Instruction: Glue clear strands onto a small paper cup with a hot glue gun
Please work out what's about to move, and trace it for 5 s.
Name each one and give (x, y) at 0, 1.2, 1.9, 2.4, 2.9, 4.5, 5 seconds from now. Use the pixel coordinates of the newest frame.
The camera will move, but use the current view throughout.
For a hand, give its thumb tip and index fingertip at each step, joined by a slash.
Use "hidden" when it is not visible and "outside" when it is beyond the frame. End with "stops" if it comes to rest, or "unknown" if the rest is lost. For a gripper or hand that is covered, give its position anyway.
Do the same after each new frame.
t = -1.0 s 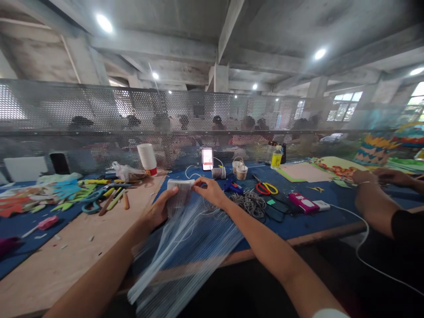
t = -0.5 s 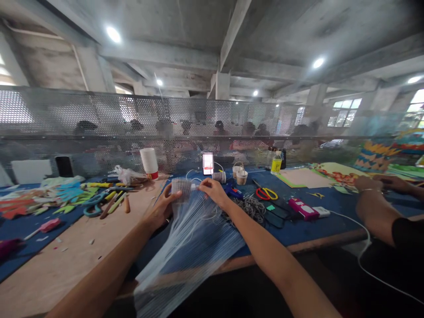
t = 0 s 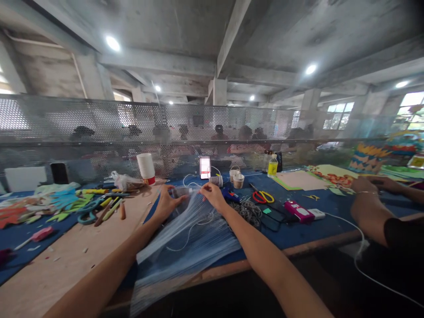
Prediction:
bunch of clear plastic strands: (184, 240) (191, 235) (189, 246) (184, 243) (186, 249) (183, 238) (172, 242)
left hand: (187, 194)/(175, 188) (166, 189)/(168, 189) (201, 212)/(195, 197) (193, 196)/(202, 199) (192, 198)/(202, 203) (172, 190)/(170, 190) (158, 191)/(159, 191)
right hand: (200, 190)/(202, 191) (210, 174)/(211, 176) (199, 185)/(201, 186) (196, 183)/(199, 186) (195, 188)/(198, 190) (200, 188)/(203, 192) (193, 215)/(196, 213)

